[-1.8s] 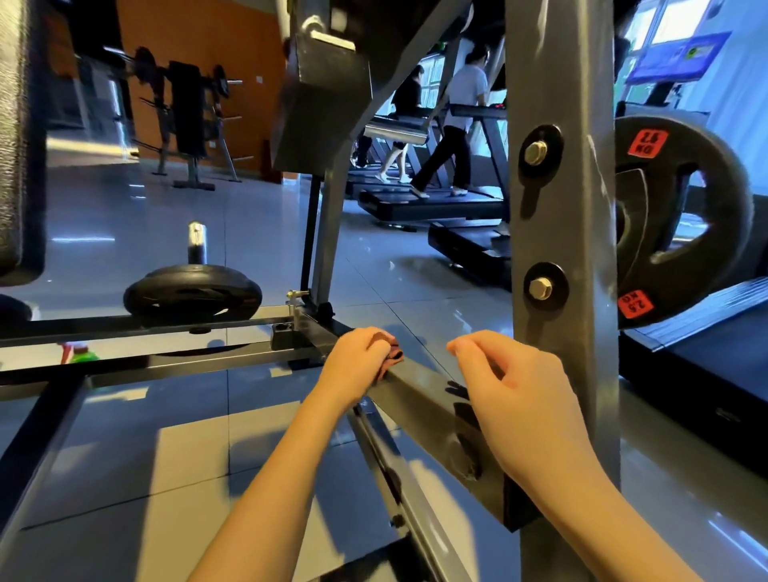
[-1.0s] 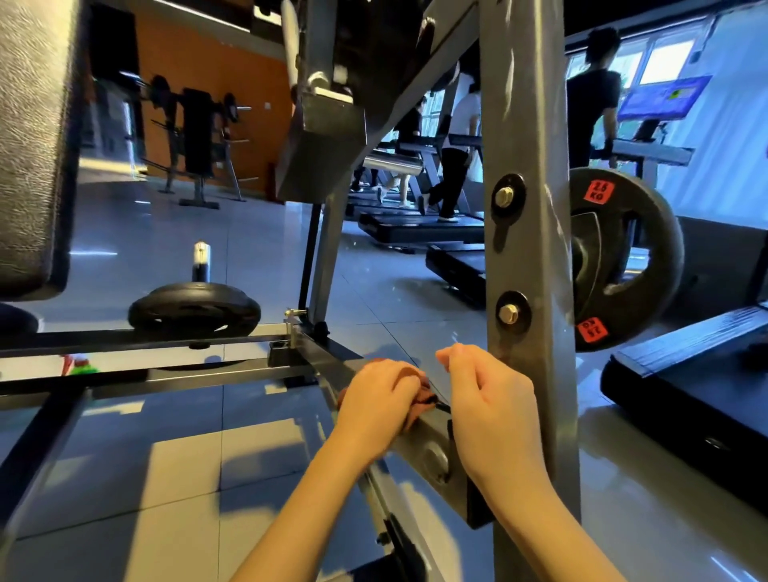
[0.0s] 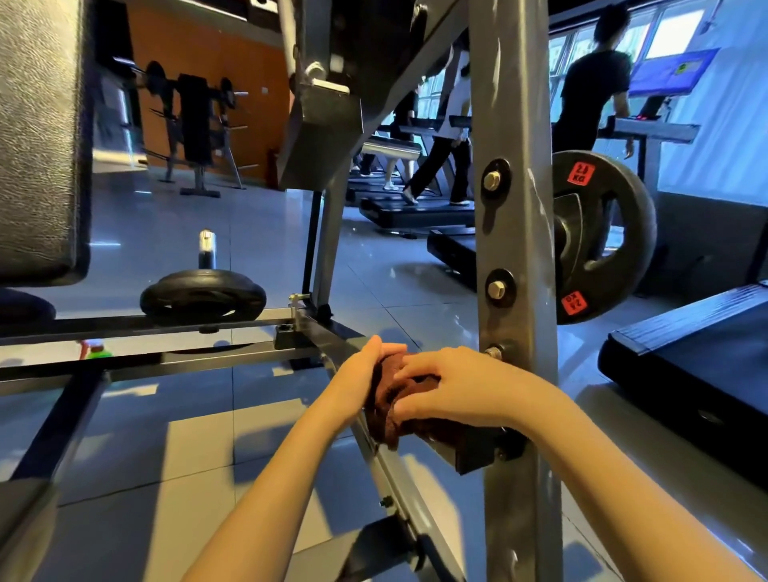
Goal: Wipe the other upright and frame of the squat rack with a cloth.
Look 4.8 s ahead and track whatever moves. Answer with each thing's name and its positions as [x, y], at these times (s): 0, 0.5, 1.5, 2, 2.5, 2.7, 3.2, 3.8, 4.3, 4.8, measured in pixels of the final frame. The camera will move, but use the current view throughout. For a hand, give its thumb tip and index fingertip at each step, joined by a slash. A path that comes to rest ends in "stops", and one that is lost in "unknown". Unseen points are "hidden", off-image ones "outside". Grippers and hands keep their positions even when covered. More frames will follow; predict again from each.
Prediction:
reddish-brown cleaning cloth: [394, 394] [403, 410] [444, 414] [467, 404] [541, 351] [533, 315] [543, 286] [528, 301] [522, 278] [521, 237]
left hand: [377, 334]/[409, 347] [373, 335]/[408, 349] [423, 349]/[451, 398] [444, 354]/[463, 400] [464, 357]/[473, 378] [486, 367]/[483, 385] [488, 368]/[482, 398] [489, 334]/[483, 320] [487, 335]/[500, 326] [489, 333]/[477, 307]
right hand: [389, 406]/[380, 396] [409, 408]/[399, 393] [466, 436]/[469, 391] [499, 405]/[497, 364] [546, 358]/[549, 326] [531, 326]/[559, 283] [513, 312]/[513, 268] [509, 309]/[529, 262] [517, 284]/[533, 232] [514, 241]/[540, 205]

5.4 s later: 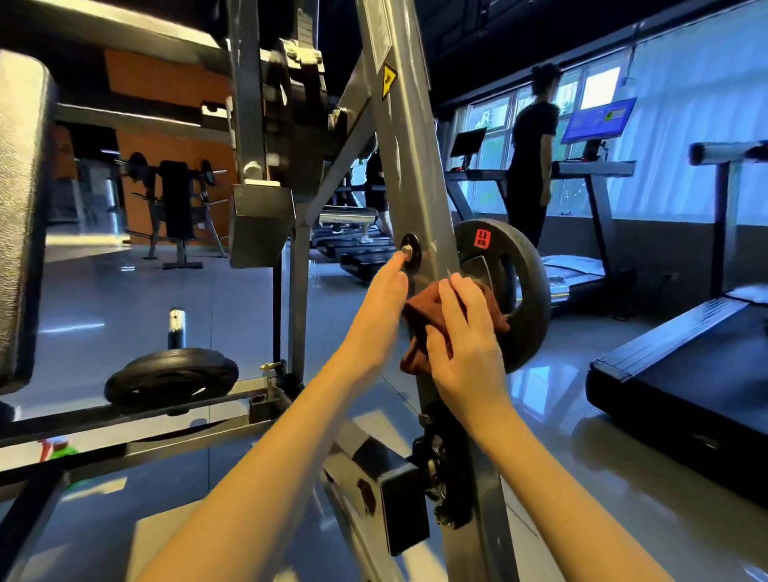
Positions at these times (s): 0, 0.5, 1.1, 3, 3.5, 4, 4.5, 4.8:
reddish-brown cleaning cloth: [437, 314] [425, 267] [419, 247] [447, 372] [454, 421] [458, 461] [469, 515] outside
left hand: [405, 272]/[418, 251] [403, 250]/[432, 247] [394, 243]/[430, 240] [437, 390]/[445, 370] [431, 424]/[441, 404] [427, 431]/[432, 407] [422, 439]/[428, 433] [411, 489]/[403, 436]
right hand: [428, 322]/[440, 282] [426, 267]/[430, 229] [430, 246]/[433, 211] [450, 385]/[464, 336] [467, 429]/[478, 379] [472, 463]/[476, 411] [471, 526]/[489, 471] outside/[499, 540]

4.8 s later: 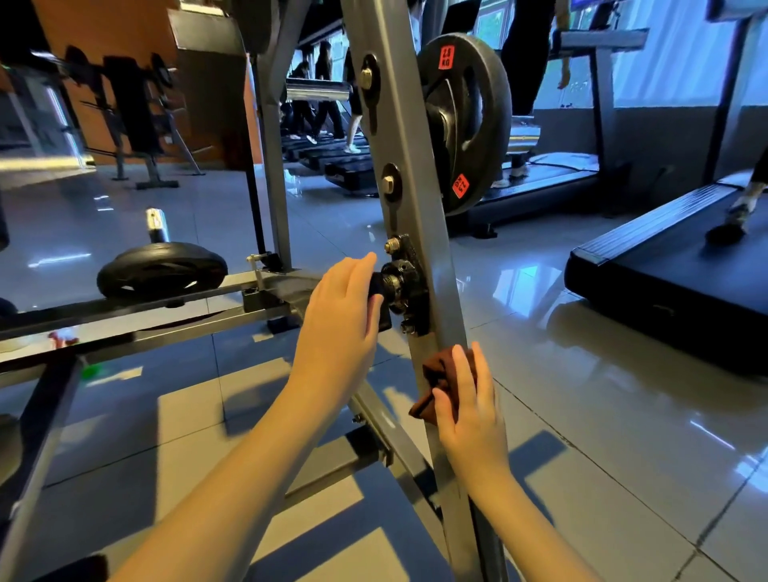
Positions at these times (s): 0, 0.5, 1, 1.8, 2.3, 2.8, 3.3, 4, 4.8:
reddish-brown cleaning cloth: [439, 382] [447, 419] [456, 420] [463, 464] [467, 471] [475, 486] [478, 477] [494, 561] outside
left hand: [375, 296]/[368, 256] [397, 375]/[401, 325] [437, 392]/[432, 344] [438, 394]/[434, 347] [447, 422]/[457, 385] [455, 449]/[463, 411] [463, 480]/[469, 439] [464, 501]/[473, 458] [457, 543]/[476, 500]
right hand: [435, 386]/[456, 342] [439, 423]/[466, 379] [461, 421]/[474, 377] [464, 462]/[479, 421] [469, 471]/[482, 426] [471, 483]/[488, 441] [477, 473]/[486, 440] [498, 544]/[495, 519] [510, 576]/[508, 548]

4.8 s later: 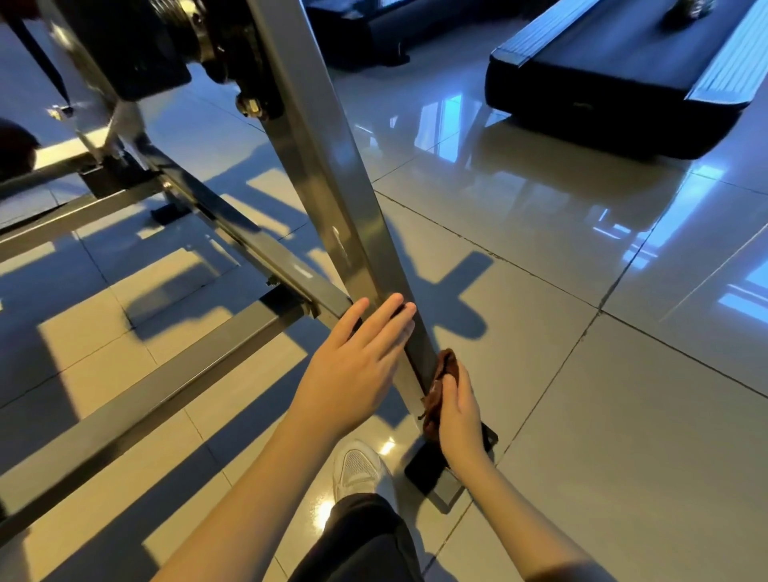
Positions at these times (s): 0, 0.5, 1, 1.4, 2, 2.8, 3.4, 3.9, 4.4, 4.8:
reddish-brown cleaning cloth: [439, 389] [446, 397] [435, 398] [446, 399] [422, 366] [403, 309] [399, 320] [384, 288] [366, 246] [357, 240]
left hand: [386, 359]/[400, 316] [392, 378]/[405, 335] [395, 372]/[410, 331] [399, 370]/[412, 333] [392, 349]/[402, 312] [364, 309]/[381, 270] [346, 288]/[357, 237] [325, 243]/[314, 186] [322, 220]/[308, 164] [303, 205]/[301, 152]
right hand: [446, 372]/[443, 351] [454, 387]/[454, 366] [446, 392]/[457, 370] [452, 395]/[458, 375] [428, 364]/[439, 336] [414, 301]/[419, 275] [402, 319]/[416, 283] [383, 286]/[398, 236] [360, 243]/[378, 190] [357, 239]/[373, 177]

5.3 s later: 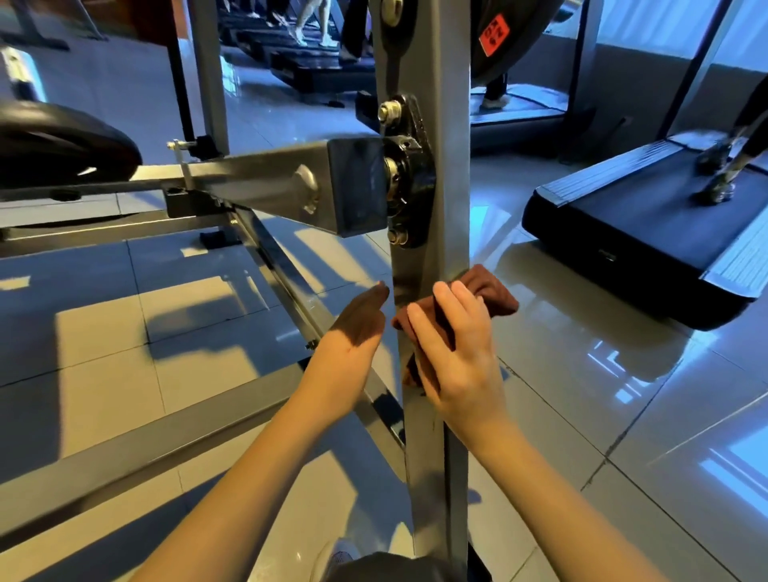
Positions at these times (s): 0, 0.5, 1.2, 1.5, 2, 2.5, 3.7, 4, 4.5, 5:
reddish-brown cleaning cloth: [458, 307] [440, 292] [437, 308] [433, 301] [382, 306] [411, 279] [420, 288] [417, 306] [425, 325] [419, 364]
left hand: [386, 306]/[386, 283] [387, 316]/[384, 339] [408, 312]/[410, 289] [414, 291]/[420, 278] [376, 305]/[374, 283] [425, 282]/[393, 243] [433, 303]/[404, 258] [429, 316]/[403, 270] [436, 345]/[411, 293] [434, 378]/[403, 331]
right hand: [415, 333]/[416, 299] [425, 316]/[428, 277] [470, 323]/[470, 287] [474, 327]/[469, 292] [482, 297]/[469, 276] [463, 293]/[460, 259] [461, 329]/[463, 289] [461, 337]/[458, 301] [471, 362]/[459, 321] [471, 392]/[458, 352]

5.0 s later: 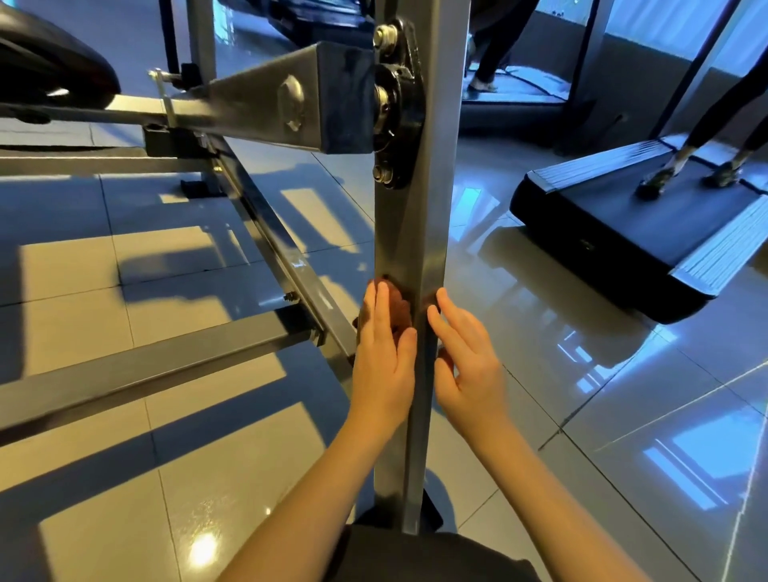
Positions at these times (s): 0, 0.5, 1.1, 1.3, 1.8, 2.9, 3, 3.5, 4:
reddish-brown cleaning cloth: [392, 310] [393, 325] [388, 329] [389, 329] [388, 334] [390, 400] [392, 420] [385, 416] [378, 409]
left hand: [406, 324]/[380, 278] [406, 336]/[378, 295] [401, 337]/[371, 298] [402, 336]/[372, 297] [399, 345]/[373, 305] [400, 409]/[378, 373] [401, 425]/[381, 392] [394, 421]/[376, 393] [392, 408]/[380, 392]
right hand: [439, 338]/[431, 302] [438, 369]/[428, 317] [427, 379]/[423, 316] [419, 380]/[421, 315] [426, 378]/[421, 322] [437, 414]/[420, 366] [439, 417]/[420, 368] [438, 423]/[420, 372] [437, 426]/[419, 374]

